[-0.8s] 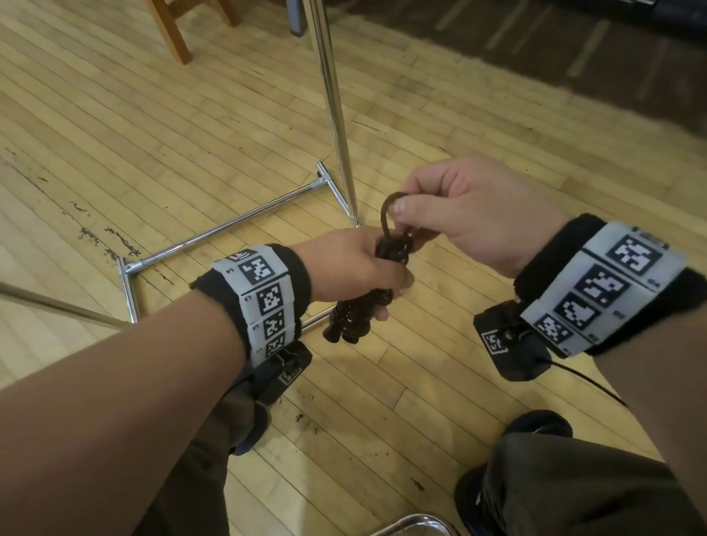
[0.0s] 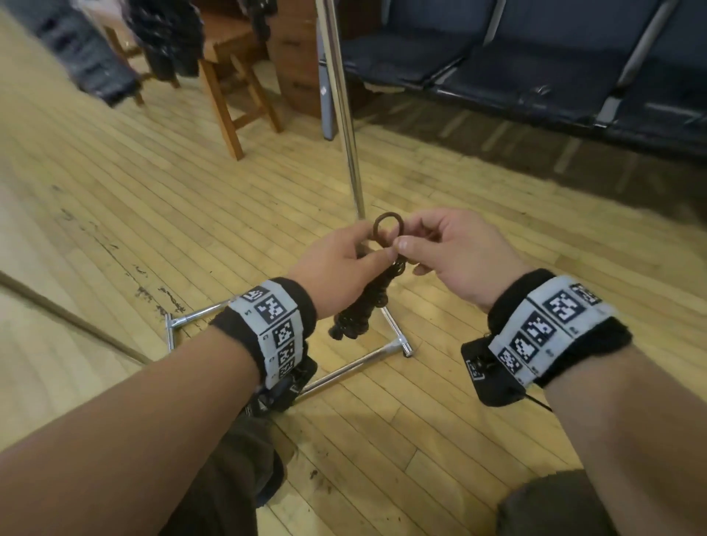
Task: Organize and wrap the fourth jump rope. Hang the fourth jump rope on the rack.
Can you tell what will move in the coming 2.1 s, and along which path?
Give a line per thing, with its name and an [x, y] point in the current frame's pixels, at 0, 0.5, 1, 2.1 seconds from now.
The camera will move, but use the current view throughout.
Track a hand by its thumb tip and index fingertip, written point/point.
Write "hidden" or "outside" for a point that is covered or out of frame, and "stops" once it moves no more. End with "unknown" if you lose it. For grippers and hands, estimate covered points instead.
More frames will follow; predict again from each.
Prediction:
bundled dark brown jump rope: [369, 290] [91, 150] hidden outside
left hand: [396, 244]/[394, 249] outside/[104, 10] unknown
right hand: [396, 240]/[386, 238] outside unknown

